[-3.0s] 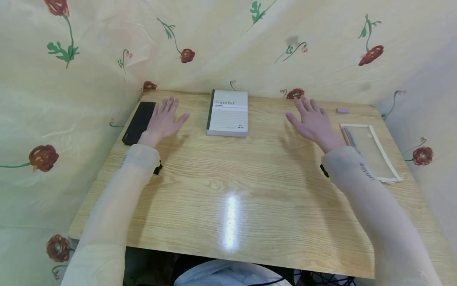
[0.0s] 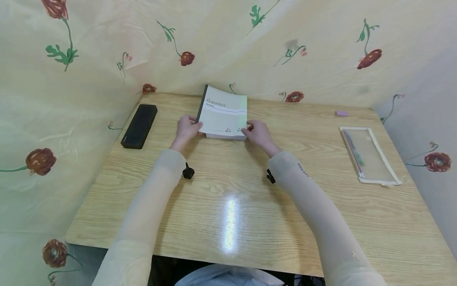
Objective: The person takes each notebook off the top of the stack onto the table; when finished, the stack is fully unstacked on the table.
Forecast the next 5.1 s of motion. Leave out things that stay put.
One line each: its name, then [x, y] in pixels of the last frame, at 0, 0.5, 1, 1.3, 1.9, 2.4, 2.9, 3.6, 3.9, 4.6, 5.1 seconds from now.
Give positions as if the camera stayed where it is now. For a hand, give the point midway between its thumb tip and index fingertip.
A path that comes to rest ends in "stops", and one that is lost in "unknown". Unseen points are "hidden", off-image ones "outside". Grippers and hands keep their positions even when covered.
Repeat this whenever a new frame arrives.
gray Gambit notebook: [218, 111] [202, 108] [185, 109] [184, 112] [185, 115] stops
left hand: [206, 121] [189, 118] [175, 119] [173, 122] [174, 124] [176, 125] [177, 127] [200, 116] [211, 120] [217, 125] [218, 125]

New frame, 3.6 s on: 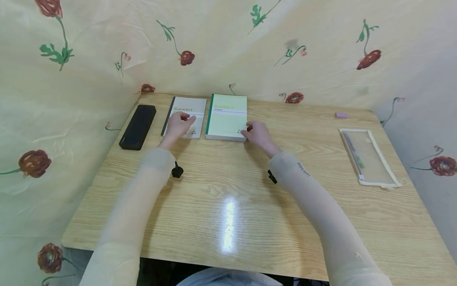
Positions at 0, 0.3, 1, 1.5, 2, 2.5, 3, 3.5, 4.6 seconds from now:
green Gambit notebook: [227, 116] [227, 116] [227, 116] [227, 116] [227, 116] [232, 113] [249, 112] [264, 115] [268, 121]
left hand: [199, 116] [210, 121] [216, 126] stops
right hand: [251, 127] [252, 127] [249, 131] [251, 131] [252, 128] [257, 124] [274, 122] [287, 125] [292, 131]

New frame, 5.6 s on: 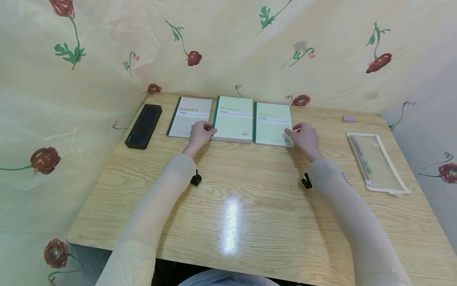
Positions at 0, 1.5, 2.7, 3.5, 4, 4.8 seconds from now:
green Gambit notebook: [233, 118] [233, 118] [239, 117] [287, 109] [314, 117] [318, 127]
right hand: [297, 130] [254, 132] [264, 125] [313, 119] [338, 127] [345, 135]

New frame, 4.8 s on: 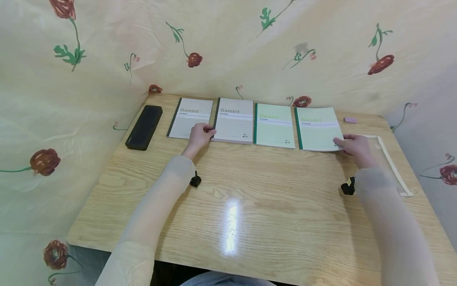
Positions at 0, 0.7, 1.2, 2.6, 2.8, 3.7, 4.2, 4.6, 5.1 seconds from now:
gray Gambit notebook: [233, 119] [233, 119] [233, 119] [233, 119] [233, 119] [233, 119] [235, 120] [242, 121] [262, 124]
right hand: [347, 137] [344, 142] [346, 141] [267, 130] [260, 130] [256, 133] [258, 132] [265, 134] [286, 136]

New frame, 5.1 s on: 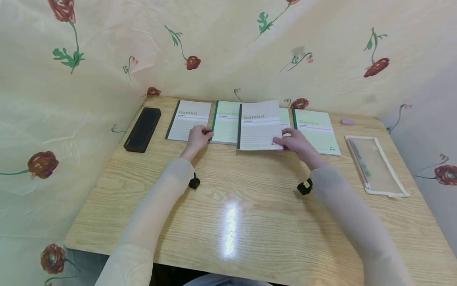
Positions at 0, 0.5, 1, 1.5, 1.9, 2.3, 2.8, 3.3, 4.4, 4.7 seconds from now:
gray Gambit notebook: [260, 126] [294, 139] [321, 165] [329, 181] [329, 185] stops
right hand: [284, 138] [321, 154] [351, 185] [361, 201] [360, 205] [358, 207] [359, 207] [360, 209] [324, 161] [303, 142]

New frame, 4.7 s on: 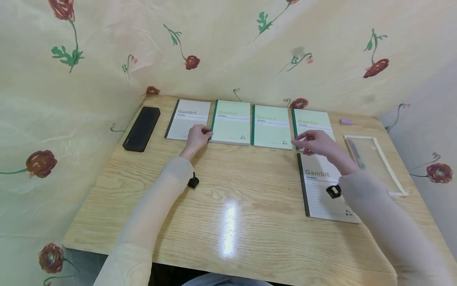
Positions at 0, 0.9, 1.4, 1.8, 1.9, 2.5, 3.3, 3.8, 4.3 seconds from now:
green Gambit notebook: [231, 122] [231, 122] [231, 122] [231, 122] [231, 122] [233, 123] [252, 128] [266, 139] [278, 158]
right hand: [302, 142] [258, 124] [253, 128] [252, 129] [253, 128] [256, 128] [274, 130] [290, 142] [302, 164]

